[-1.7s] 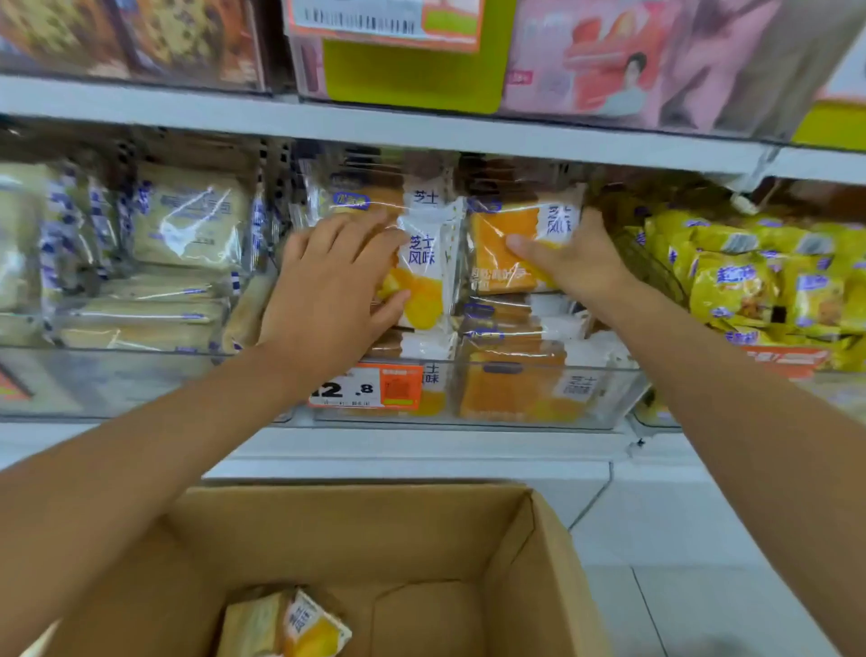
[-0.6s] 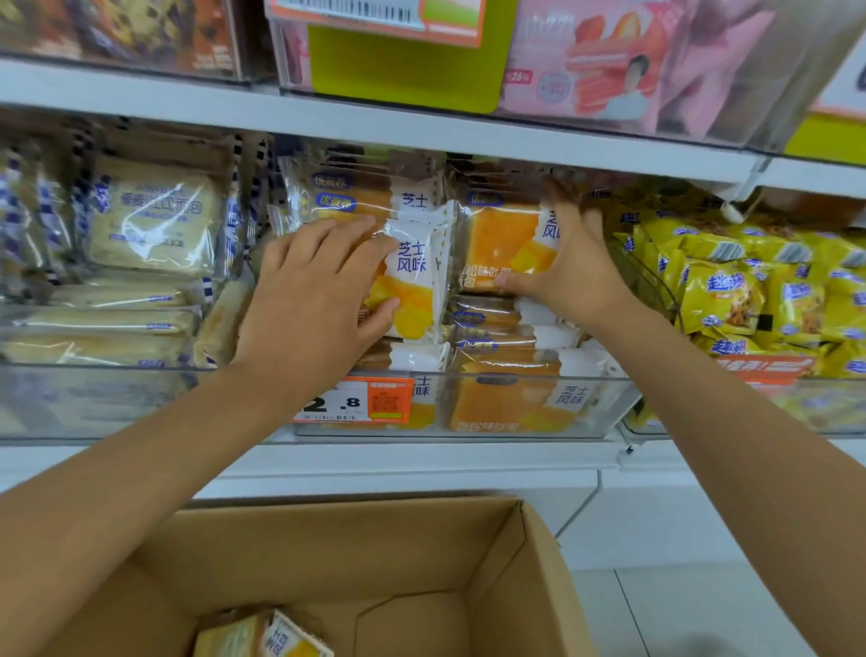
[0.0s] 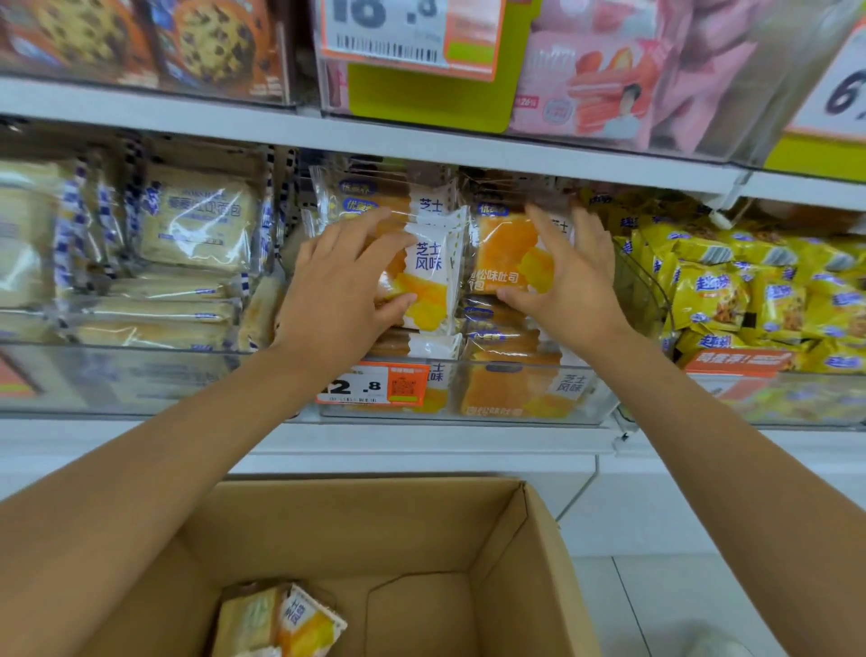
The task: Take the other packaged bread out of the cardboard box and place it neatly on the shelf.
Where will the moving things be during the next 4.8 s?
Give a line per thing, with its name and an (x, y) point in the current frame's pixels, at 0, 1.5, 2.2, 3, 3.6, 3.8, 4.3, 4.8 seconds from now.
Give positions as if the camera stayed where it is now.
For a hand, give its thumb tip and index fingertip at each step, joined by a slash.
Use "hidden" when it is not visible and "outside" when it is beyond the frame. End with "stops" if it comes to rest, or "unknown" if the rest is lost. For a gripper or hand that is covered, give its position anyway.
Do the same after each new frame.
orange packaged bread: (514, 252) hidden hidden hidden (543, 237) (543, 237) (543, 237) hidden
orange packaged bread: hidden outside outside outside (432, 545) (523, 386) (543, 270) (543, 266)
orange packaged bread: (310, 624) (310, 624) (310, 624) (382, 629) (444, 541) (530, 380) (547, 265) (546, 259)
left hand: (409, 296)/(406, 243) outside outside outside (435, 510)/(401, 483) (496, 406)/(437, 326) (520, 276)/(471, 187) (497, 318)/(490, 207)
right hand: (498, 287)/(530, 208) outside (328, 631)/(346, 599) (430, 615)/(420, 604) (443, 552)/(474, 482) (529, 399)/(582, 336) (539, 276)/(587, 238) (539, 300)/(637, 211)

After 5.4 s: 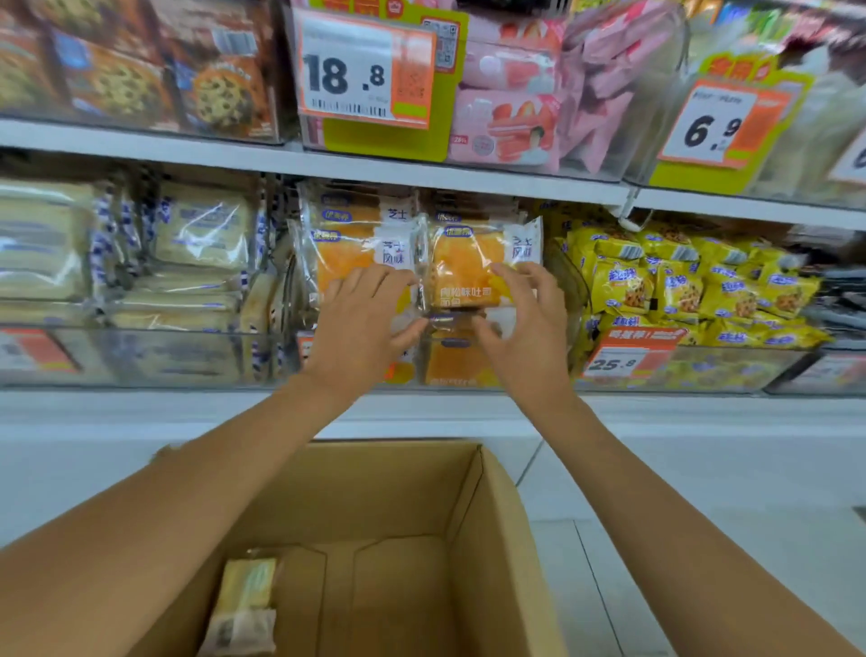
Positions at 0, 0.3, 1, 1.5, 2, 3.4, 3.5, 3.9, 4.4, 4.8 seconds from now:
orange packaged bread: (245, 604) (245, 604) (252, 588) (326, 560) (354, 495) (491, 270) (485, 273) (478, 279) (488, 282) (488, 282)
left hand: (423, 319)/(412, 282) (326, 511)/(315, 476) (262, 634)/(282, 579) (293, 524)/(317, 520) (359, 506)/(352, 483) (468, 295)/(454, 218) (463, 295)/(447, 218) (466, 300)/(450, 228) (465, 300)/(448, 224) (438, 318)/(417, 261)
right hand: (477, 315)/(492, 264) (388, 505)/(387, 480) (353, 622)/(351, 600) (325, 572)/(338, 537) (346, 488)/(366, 408) (502, 266)/(551, 219) (485, 274)/(513, 226) (482, 270)/(505, 242) (483, 280)/(498, 225) (472, 330)/(487, 283)

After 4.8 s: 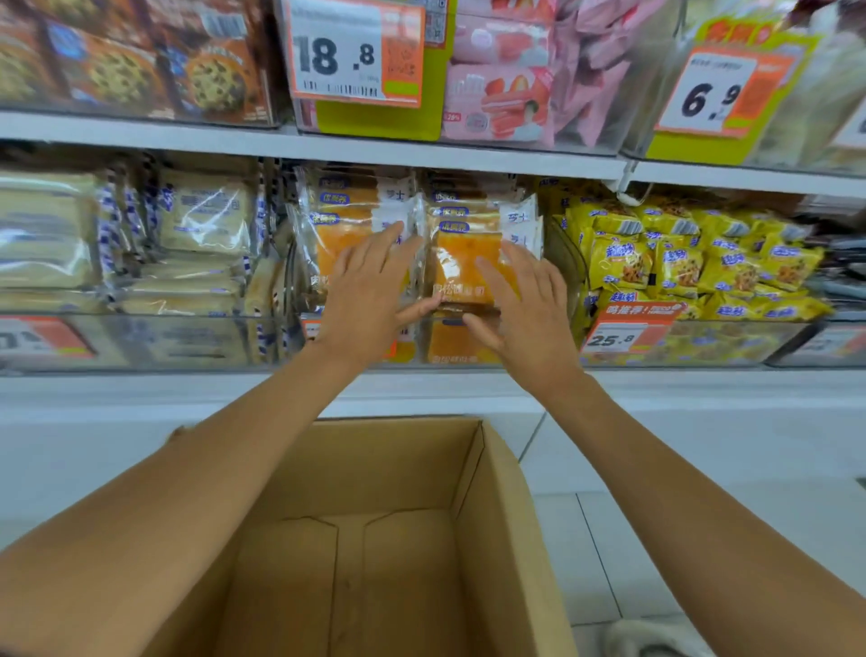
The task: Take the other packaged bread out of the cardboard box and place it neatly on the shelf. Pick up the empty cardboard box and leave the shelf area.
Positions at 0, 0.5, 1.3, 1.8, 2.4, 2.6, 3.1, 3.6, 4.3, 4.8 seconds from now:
left hand: (435, 299)/(414, 242) (151, 601)/(118, 528) outside/(200, 625) outside/(385, 586) outside outside outside outside outside outside
right hand: (469, 310)/(483, 263) (494, 609)/(518, 544) outside/(569, 628) outside unknown

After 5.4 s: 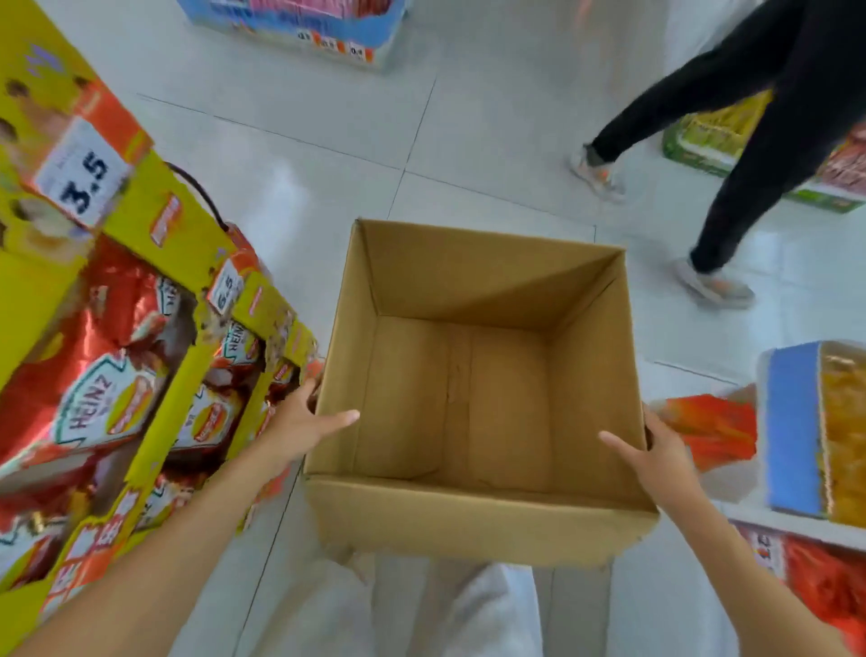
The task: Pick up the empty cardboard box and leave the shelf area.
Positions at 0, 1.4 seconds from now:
left hand: (359, 408)/(321, 367) (330, 258)/(290, 278)
right hand: (595, 434)/(616, 408) (375, 151)/(363, 141)

